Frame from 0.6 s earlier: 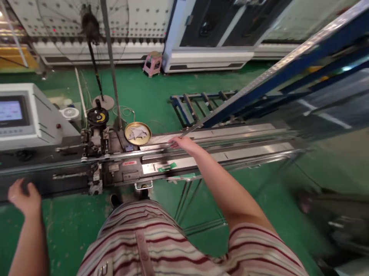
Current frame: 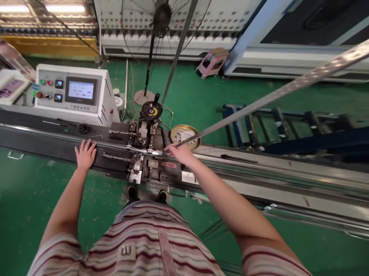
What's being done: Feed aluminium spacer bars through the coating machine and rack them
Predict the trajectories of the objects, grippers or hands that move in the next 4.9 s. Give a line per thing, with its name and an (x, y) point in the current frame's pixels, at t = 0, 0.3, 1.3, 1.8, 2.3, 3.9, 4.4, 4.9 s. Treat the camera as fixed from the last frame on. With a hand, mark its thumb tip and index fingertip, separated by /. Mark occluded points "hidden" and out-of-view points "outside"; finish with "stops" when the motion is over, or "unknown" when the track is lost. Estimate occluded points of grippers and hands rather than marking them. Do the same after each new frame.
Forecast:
rectangular aluminium spacer frame: (164, 151) (130, 146) (172, 158) (362, 184) (305, 178) (231, 158) (160, 155) (118, 147)
left hand: (96, 150)/(97, 143) (79, 150)/(75, 143) (143, 148)/(117, 137) (253, 157)/(242, 138) (257, 158)/(252, 139) unknown
right hand: (167, 148)/(164, 151) (130, 142)/(128, 145) (205, 139)/(198, 140) unknown

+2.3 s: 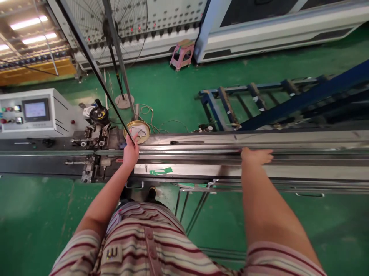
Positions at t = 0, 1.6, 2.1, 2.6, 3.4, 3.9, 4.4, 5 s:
rectangular aluminium spacer frame: (190, 152) (130, 147) (86, 154) (57, 155) (92, 156) (208, 153) (198, 152) (131, 153)
right hand: (239, 149)/(267, 152) (125, 142)/(128, 145) (85, 149)/(86, 152) (53, 151)/(54, 155) (118, 136)/(124, 130) unknown

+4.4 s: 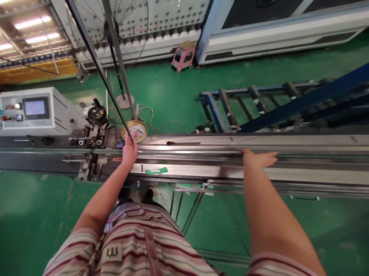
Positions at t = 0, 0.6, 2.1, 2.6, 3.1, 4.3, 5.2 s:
rectangular aluminium spacer frame: (190, 152) (126, 152) (134, 148) (95, 153) (66, 153) (118, 148) (163, 152)
left hand: (137, 143)/(128, 129) (76, 143)/(67, 133) unknown
right hand: (241, 149)/(273, 149) (172, 151)/(181, 153) (142, 139)/(139, 143) (97, 147)/(96, 150) (63, 149)/(64, 152) unknown

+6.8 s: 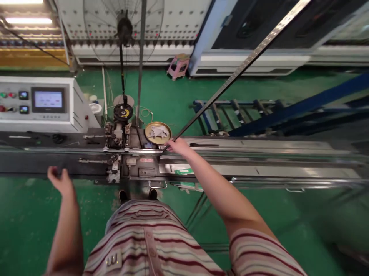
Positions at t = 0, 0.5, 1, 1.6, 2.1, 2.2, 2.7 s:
rectangular aluminium spacer frame: (163, 151) (130, 154) (94, 156) (148, 247) outside outside outside
left hand: (66, 170)/(52, 168) (75, 204)/(70, 200) (55, 212)/(51, 207) outside outside outside outside

